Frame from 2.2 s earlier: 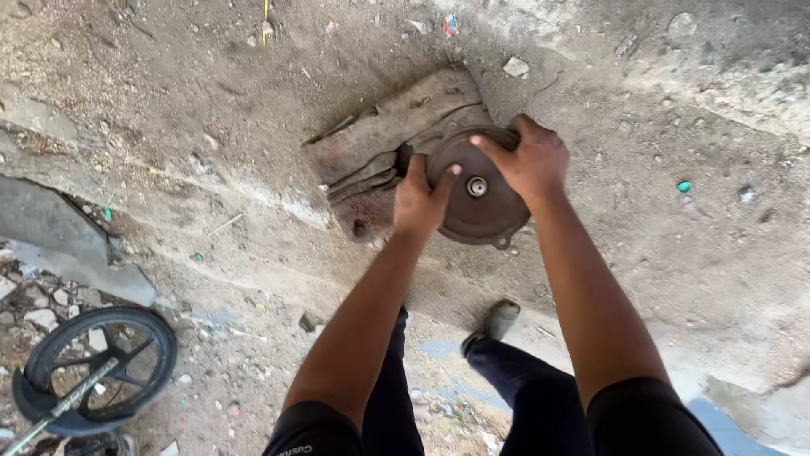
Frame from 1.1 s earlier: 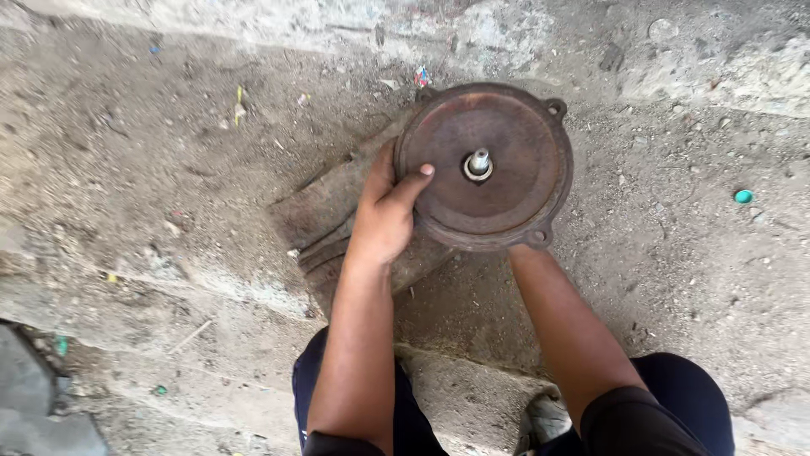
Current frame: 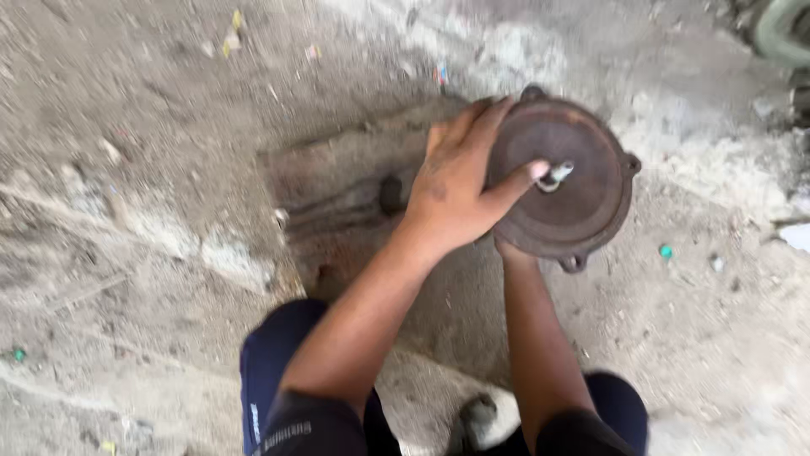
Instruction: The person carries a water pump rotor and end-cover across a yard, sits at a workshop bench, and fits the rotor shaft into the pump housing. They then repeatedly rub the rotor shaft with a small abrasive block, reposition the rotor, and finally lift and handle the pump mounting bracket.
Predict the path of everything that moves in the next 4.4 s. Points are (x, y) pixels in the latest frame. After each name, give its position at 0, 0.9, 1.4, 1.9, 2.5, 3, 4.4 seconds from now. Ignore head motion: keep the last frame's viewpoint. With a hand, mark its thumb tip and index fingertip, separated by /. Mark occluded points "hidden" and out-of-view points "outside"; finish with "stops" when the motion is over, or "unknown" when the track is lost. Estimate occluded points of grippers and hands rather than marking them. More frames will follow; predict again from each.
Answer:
pump rotor with rusty end-cover: (557, 180) (607, 165) (567, 179) (680, 153) (628, 159) (567, 186) (543, 168)
left hand: (535, 181)/(517, 99) (604, 145)/(604, 45) (553, 159)/(555, 90) (655, 134)/(661, 45) (622, 133)/(633, 57) (567, 164)/(574, 102) (505, 151)/(489, 96)
right hand: (513, 174)/(538, 157) (519, 170)/(548, 131) (491, 189)/(509, 154) (558, 164)/(590, 127) (515, 173)/(534, 141) (486, 202)/(496, 177) (468, 206)/(481, 163)

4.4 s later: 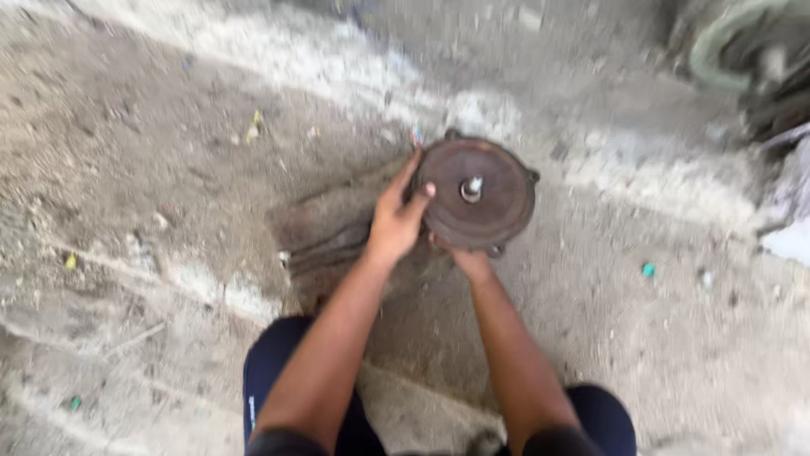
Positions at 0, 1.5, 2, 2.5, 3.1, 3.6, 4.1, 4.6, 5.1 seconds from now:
pump rotor with rusty end-cover: (475, 194) (622, 168) (475, 191) (464, 201) (414, 186) (404, 194) (480, 264) (478, 277) (468, 271)
left hand: (431, 182)/(418, 146) (413, 109)/(403, 85) (429, 176)/(423, 146) (414, 193)/(405, 161) (375, 192)/(360, 165) (351, 183)/(356, 171) (417, 235)/(448, 249) (432, 254)/(411, 252) (419, 230)/(405, 243)
right hand: (427, 232)/(434, 198) (515, 157)/(536, 125) (427, 229)/(440, 206) (424, 234)/(431, 202) (403, 241)/(425, 200) (411, 249)/(424, 202) (495, 315)/(508, 288) (497, 326)/(508, 299) (511, 304)/(498, 279)

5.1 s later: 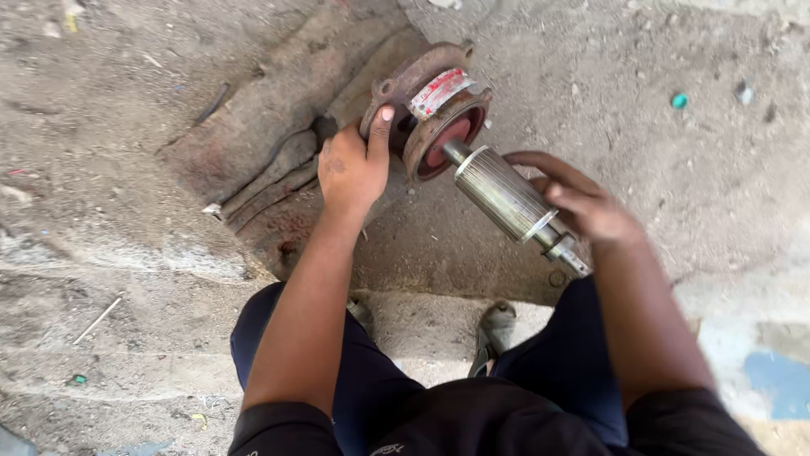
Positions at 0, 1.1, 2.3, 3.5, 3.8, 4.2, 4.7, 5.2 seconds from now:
pump rotor with rusty end-cover: (466, 158) (589, 62) (493, 104) (485, 108) (579, 78) (555, 103) (516, 95) (511, 100)
left hand: (387, 113)/(369, 132) (296, 78)/(302, 57) (339, 83)/(333, 105) (368, 98)/(354, 104) (382, 101)/(364, 102) (348, 91)/(338, 98) (370, 94)/(355, 99) (341, 90)/(336, 101)
right hand: (534, 198)/(505, 157) (663, 120)/outside (485, 100)/(536, 47) (469, 112)/(509, 51) (628, 77)/outside (550, 115)/(626, 34) (552, 68)/outside (533, 101)/(580, 33)

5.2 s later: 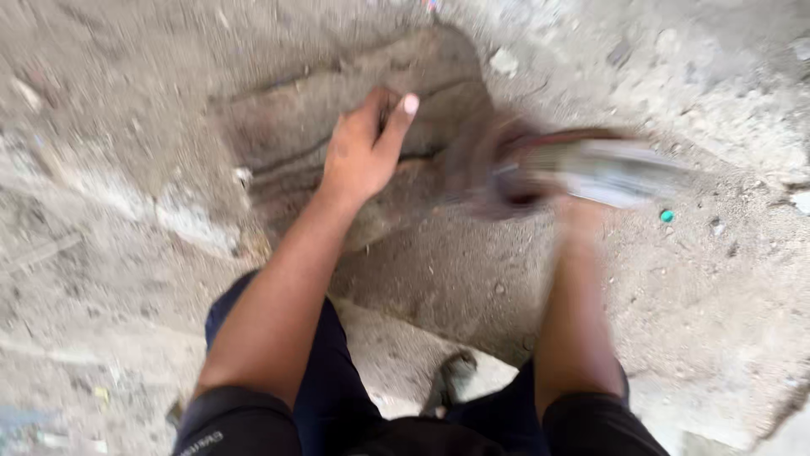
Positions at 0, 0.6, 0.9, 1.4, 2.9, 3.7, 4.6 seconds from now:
pump rotor with rusty end-cover: (547, 165) (673, 140) (635, 163) (549, 166) (604, 173) (508, 183) (522, 180)
left hand: (409, 106)/(395, 113) (407, 100)/(398, 106) (392, 101)/(381, 115) (402, 95)/(395, 105) (402, 102)/(389, 124) (474, 223)/(470, 165) (498, 180)/(492, 159)
right hand: (567, 171)/(619, 129) (738, 166)/outside (633, 169)/(715, 115) (596, 154)/(655, 100) (644, 181)/(738, 104) (499, 189)/(545, 138) (534, 200)/(546, 140)

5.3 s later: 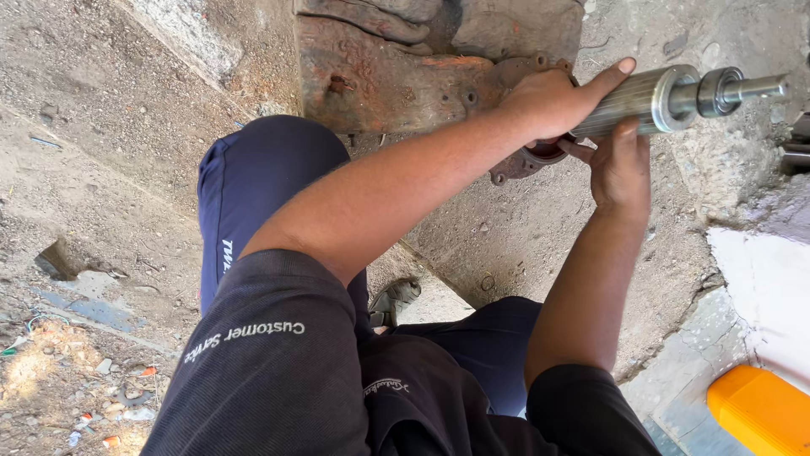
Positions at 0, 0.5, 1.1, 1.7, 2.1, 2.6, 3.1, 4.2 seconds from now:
pump rotor with rusty end-cover: (592, 111) (596, 112) (591, 122) (580, 126) (580, 133) (656, 211) (615, 163) (599, 139)
left hand: (629, 69)/(569, 129) (624, 77)/(575, 115) (666, 67)/(603, 78) (549, 77)/(509, 54) (559, 98)/(489, 72) (613, 157)/(584, 165) (613, 61)/(592, 115) (575, 63)/(566, 61)
right hand: (632, 128)/(613, 92) (636, 129)/(628, 97) (662, 107)/(684, 74) (630, 129)/(666, 95) (640, 147)/(663, 111) (753, 264)/(747, 220) (699, 198)/(678, 163) (686, 177)/(655, 143)

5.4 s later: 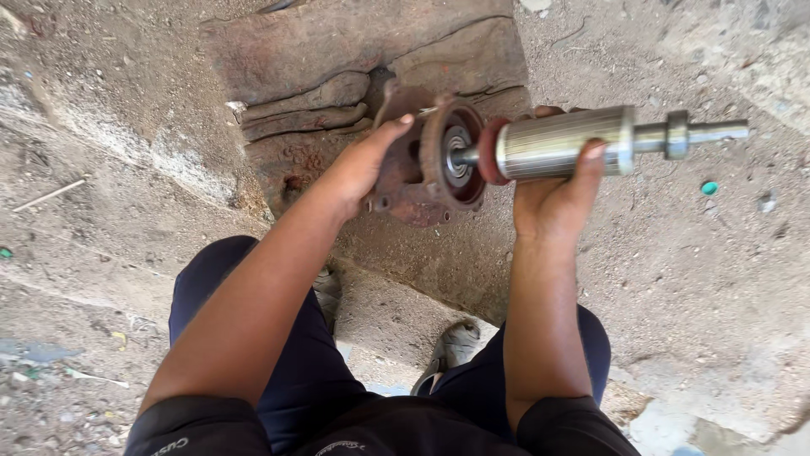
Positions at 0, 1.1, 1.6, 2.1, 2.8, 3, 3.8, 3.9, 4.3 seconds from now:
pump rotor with rusty end-cover: (500, 151) outside outside hidden hidden hidden hidden hidden hidden
left hand: (404, 118)/(417, 131) (460, 397)/(512, 384) unknown

